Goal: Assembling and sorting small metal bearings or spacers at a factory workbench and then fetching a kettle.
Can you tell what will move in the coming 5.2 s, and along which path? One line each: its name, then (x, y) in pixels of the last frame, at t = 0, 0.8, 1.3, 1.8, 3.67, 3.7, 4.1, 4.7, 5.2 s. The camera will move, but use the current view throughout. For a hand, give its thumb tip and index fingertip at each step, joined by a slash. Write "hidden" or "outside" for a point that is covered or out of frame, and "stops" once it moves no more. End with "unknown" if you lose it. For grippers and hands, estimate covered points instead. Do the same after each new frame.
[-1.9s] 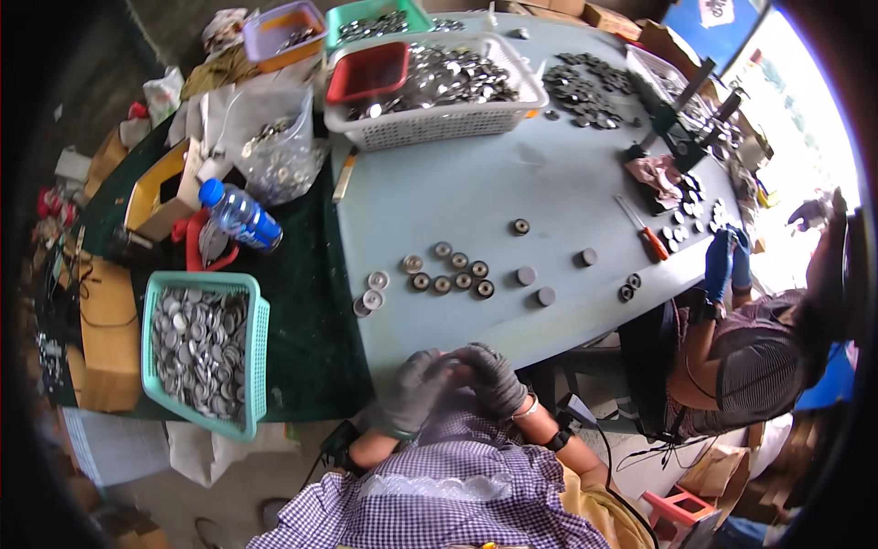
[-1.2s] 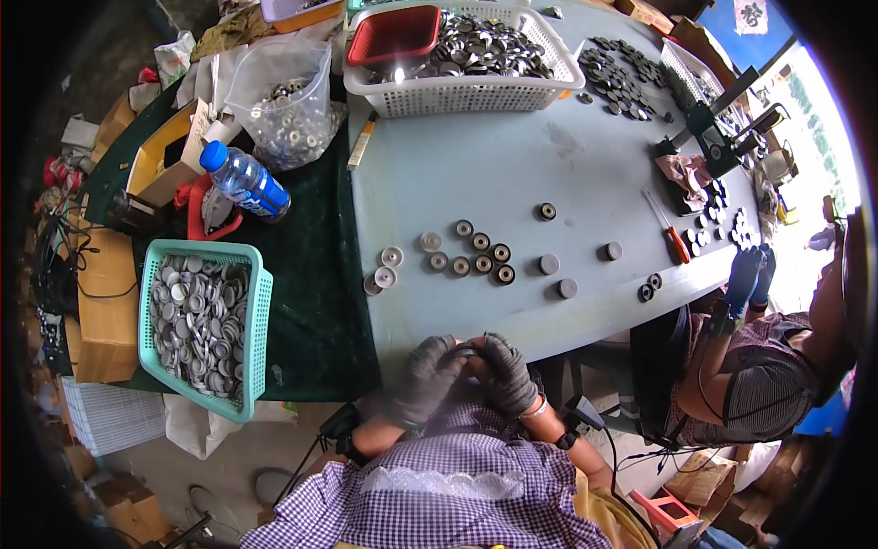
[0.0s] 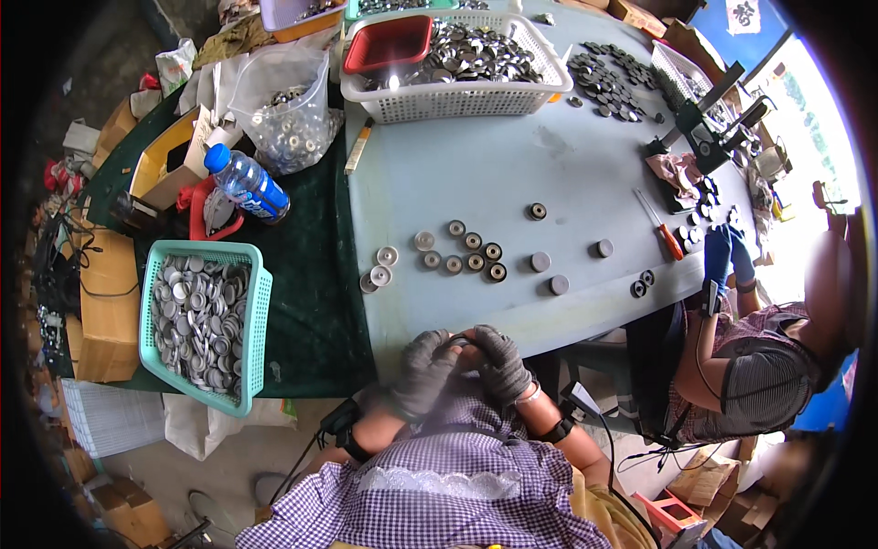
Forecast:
grey round metal cap: (461, 342) (590, 257) stops
grey round metal cap: (380, 276) (379, 272) (452, 299) (522, 323) (457, 352) stops
dark metal ring with pale centre: (497, 272) (497, 272) (497, 272) hidden (454, 347) (455, 347) hidden hidden hidden
left hand: (459, 348)/(452, 340) (387, 285)/(382, 270) (461, 312)/(460, 293) (494, 283)/(490, 263) (459, 362)/(457, 346) (459, 363)/(457, 347) (457, 360)/(452, 346) (466, 373)/(459, 339) (458, 368)/(456, 346)
right hand: (467, 348)/(465, 336) (522, 298)/(521, 281) (487, 322)/(485, 307) (516, 327)/(516, 320) (467, 356)/(471, 341) (466, 356)/(469, 341) (460, 367)/(458, 346) (473, 352)/(456, 349) (461, 371)/(459, 357)

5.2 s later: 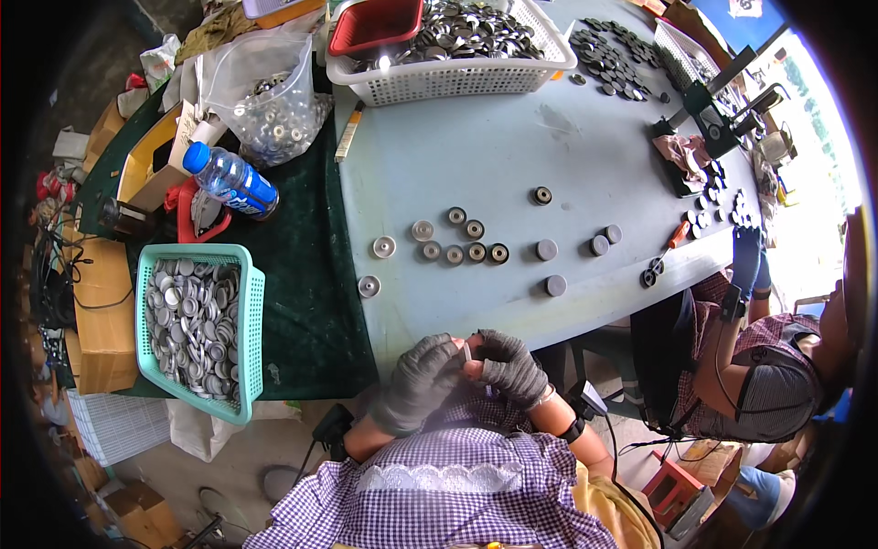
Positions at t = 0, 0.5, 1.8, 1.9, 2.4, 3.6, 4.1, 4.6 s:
grey round metal cap: (466, 353) (492, 327) (575, 256) stops
grey round metal cap: (368, 285) (368, 285) (523, 318) (521, 318) (462, 343) (464, 338) hidden hidden
dark metal ring with pale centre: (498, 253) (498, 253) (492, 273) (491, 274) (457, 336) hidden hidden hidden
left hand: (463, 365)/(461, 343) (440, 345)/(429, 318) (498, 265)/(493, 247) (488, 283)/(486, 268) (450, 336)/(459, 328) (462, 348)/(455, 334) (435, 330)/(426, 310) (433, 331)/(429, 318)
right hand: (466, 369)/(464, 353) (495, 342)/(499, 322) (526, 322)/(527, 308) (523, 321)/(525, 307) (472, 347)/(474, 339) (465, 364)/(465, 342) (465, 338)/(459, 318) (558, 215)/(557, 187)

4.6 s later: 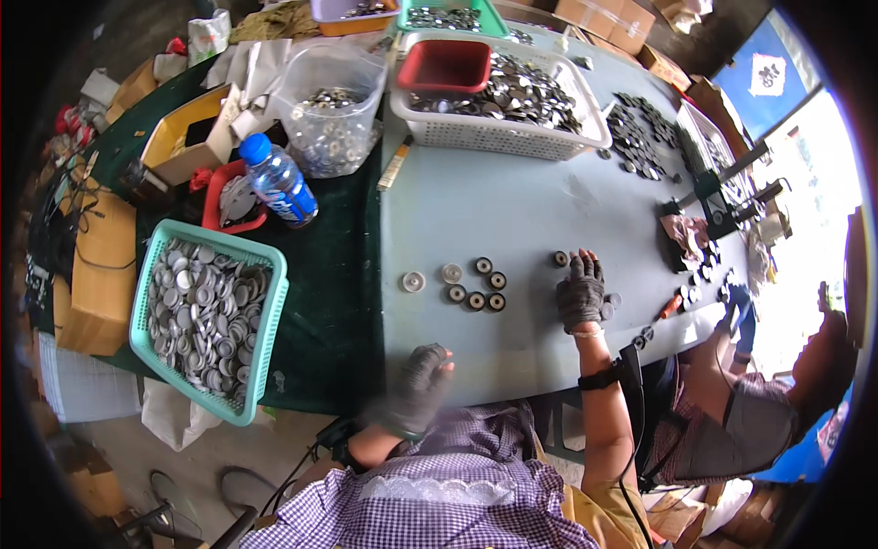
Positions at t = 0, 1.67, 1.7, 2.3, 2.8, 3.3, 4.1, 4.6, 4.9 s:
grey round metal cap: (413, 281) (501, 374) (499, 375) (473, 380) (469, 378) (512, 349) (570, 304) stops
dark metal ring with pale centre: (560, 258) (468, 350) (469, 354) (469, 374) hidden hidden hidden hidden hidden
left hand: (448, 366)/(447, 354) (475, 354)/(469, 338) (476, 358)/(469, 341) (470, 385)/(473, 372) (465, 387)/(461, 373) (398, 370)/(391, 353) (218, 287)/(213, 274) (270, 287)/(266, 271) (256, 281)/(255, 270)
right hand: (571, 279)/(574, 253) (505, 377)/(508, 367) (505, 377)/(509, 367) (479, 386)/(485, 374) (470, 395)/(473, 378) (461, 382)/(462, 369) (511, 351)/(508, 342) (495, 363)/(494, 356) (492, 364)/(491, 356)

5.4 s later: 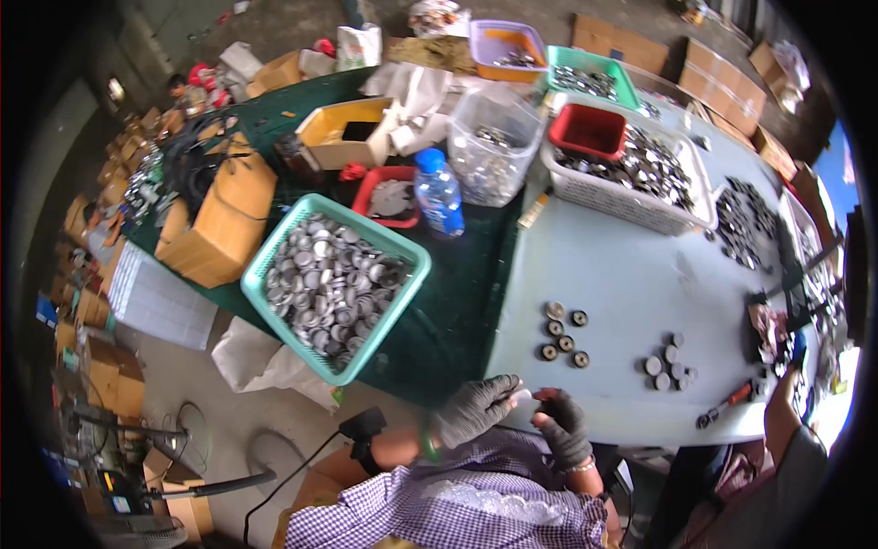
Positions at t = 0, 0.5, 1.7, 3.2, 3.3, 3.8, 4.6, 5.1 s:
dark metal ring with pale centre: (580, 360) (580, 359) (558, 407) hidden hidden hidden hidden hidden
dark metal ring with pale centre: (549, 351) (549, 351) (549, 351) (552, 354) (549, 358) (535, 377) (543, 397) hidden
grey round metal cap: (521, 397) (592, 408) (555, 413) (652, 346) stops
left hand: (513, 400)/(516, 381) (575, 370)/(578, 354) (551, 414)/(558, 404) (548, 355)/(547, 342) (550, 359)/(550, 343) (531, 372)/(534, 367) (534, 400)/(535, 388) (532, 398)/(529, 390)
right hand: (537, 416)/(540, 396) (599, 409)/(599, 407) (560, 420)/(568, 414) (526, 416)/(531, 392) (526, 415)/(531, 389) (547, 411)/(550, 392) (546, 405)/(553, 389) (537, 405)/(545, 393)

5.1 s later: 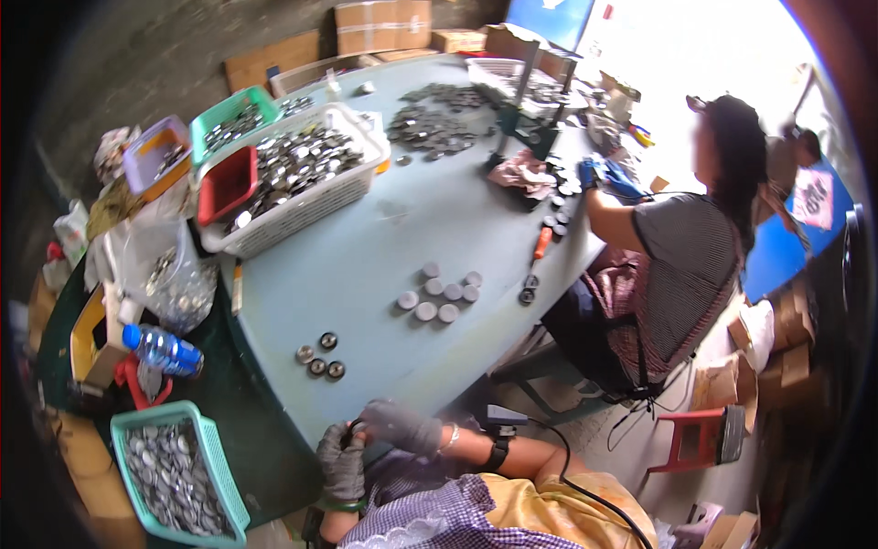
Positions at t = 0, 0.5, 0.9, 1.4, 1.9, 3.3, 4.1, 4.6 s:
dark metal ring with pale centre: (336, 369) (336, 369) (336, 369) (336, 369) (336, 369) (364, 409) (362, 403) hidden
grey round metal cap: hidden hidden hidden hidden (256, 442) (379, 410) (365, 406) hidden
left hand: (361, 430)/(355, 426) (375, 425)/(361, 415) (234, 464)/(225, 458) (205, 439)/(197, 428) (253, 451)/(257, 443) (361, 414)/(365, 404) (362, 407)/(363, 398) (391, 397)/(387, 386)
right hand: (369, 433)/(365, 418) (389, 417)/(382, 412) (396, 384)/(380, 371) (397, 386)/(387, 379) (364, 433)/(353, 411) (379, 415)/(377, 405) (370, 407)/(377, 400) (379, 404)/(385, 397)

